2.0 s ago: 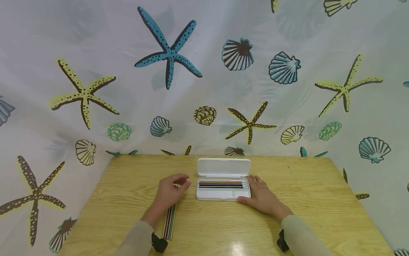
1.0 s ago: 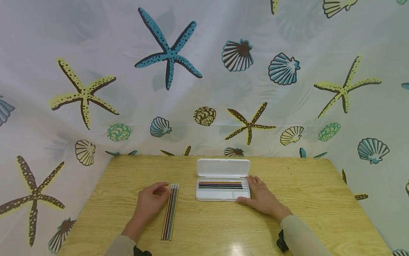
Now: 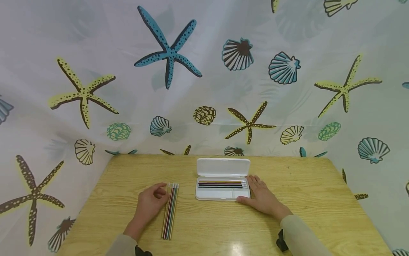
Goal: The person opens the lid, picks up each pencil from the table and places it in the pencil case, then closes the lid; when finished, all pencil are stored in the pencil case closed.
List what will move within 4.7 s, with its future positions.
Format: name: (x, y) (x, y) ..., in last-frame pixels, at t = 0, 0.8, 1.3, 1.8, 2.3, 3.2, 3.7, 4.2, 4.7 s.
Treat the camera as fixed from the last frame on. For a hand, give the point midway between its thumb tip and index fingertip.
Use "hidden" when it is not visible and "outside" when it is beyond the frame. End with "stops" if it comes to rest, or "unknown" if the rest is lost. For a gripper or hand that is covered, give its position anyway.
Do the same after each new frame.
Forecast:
yellow striped pencil: (166, 211) (157, 202) (158, 194) (171, 190) (183, 185) (201, 181) (211, 181) (217, 182) (222, 183)
left hand: (161, 183) (157, 179) (163, 177) (175, 176) (188, 175) (206, 174) (214, 174) (219, 175) (222, 177)

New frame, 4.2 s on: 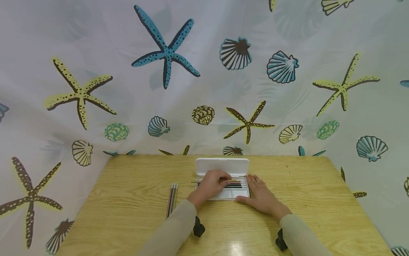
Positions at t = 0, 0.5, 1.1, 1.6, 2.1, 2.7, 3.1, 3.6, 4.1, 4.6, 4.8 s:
left hand: (218, 175) (221, 177) (222, 177) (221, 175) (210, 171) (196, 169) (187, 170) (174, 172) (163, 179) (162, 183) (162, 184)

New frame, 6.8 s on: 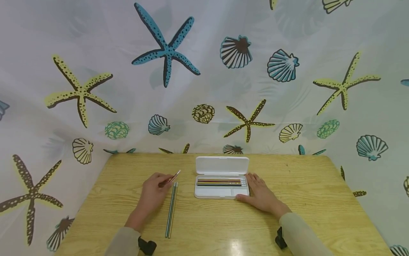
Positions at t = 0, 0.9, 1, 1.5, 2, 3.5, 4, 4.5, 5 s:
red striped pencil: (160, 191) (184, 181) (186, 181) (197, 178) (207, 176) (220, 180) stops
left hand: (167, 174) (190, 171) (192, 171) (203, 171) (211, 170) (221, 174) (222, 175) (220, 172) (207, 169)

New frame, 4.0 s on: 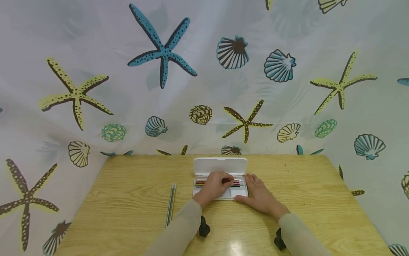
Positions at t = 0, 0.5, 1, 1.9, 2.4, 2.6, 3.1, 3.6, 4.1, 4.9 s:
teal striped pencil: (169, 210) (169, 210) (169, 210) (169, 210) (169, 210) (169, 210) (169, 210) (163, 213) (154, 209) (153, 197)
left hand: (221, 176) (218, 173) (205, 170) (179, 174) (164, 179) (162, 182) (163, 186) (161, 185) (157, 182) (162, 179)

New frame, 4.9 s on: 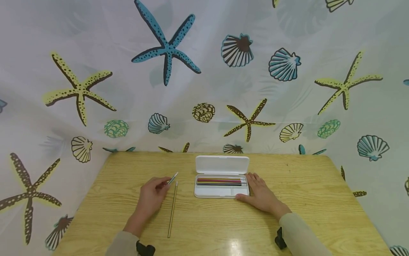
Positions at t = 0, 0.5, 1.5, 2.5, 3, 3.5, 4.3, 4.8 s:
teal striped pencil: (158, 193) (170, 185) (192, 179) (214, 176) (219, 180) (221, 181) stops
left hand: (164, 177) (175, 173) (197, 171) (216, 172) (220, 172) (221, 173) (221, 174) (213, 173)

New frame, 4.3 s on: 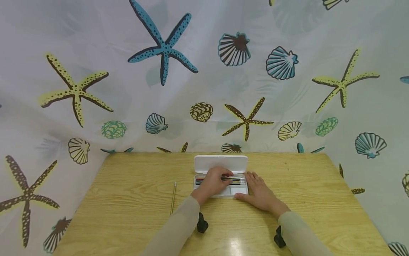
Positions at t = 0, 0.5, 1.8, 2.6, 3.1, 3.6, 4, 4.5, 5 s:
gold striped pencil: (173, 206) (173, 206) (173, 206) (171, 213) (168, 211) (164, 201) (164, 197) (169, 194) (179, 189)
left hand: (220, 173) (211, 172) (177, 175) (169, 182) (168, 182) (169, 179) (173, 178) (178, 178) (188, 174)

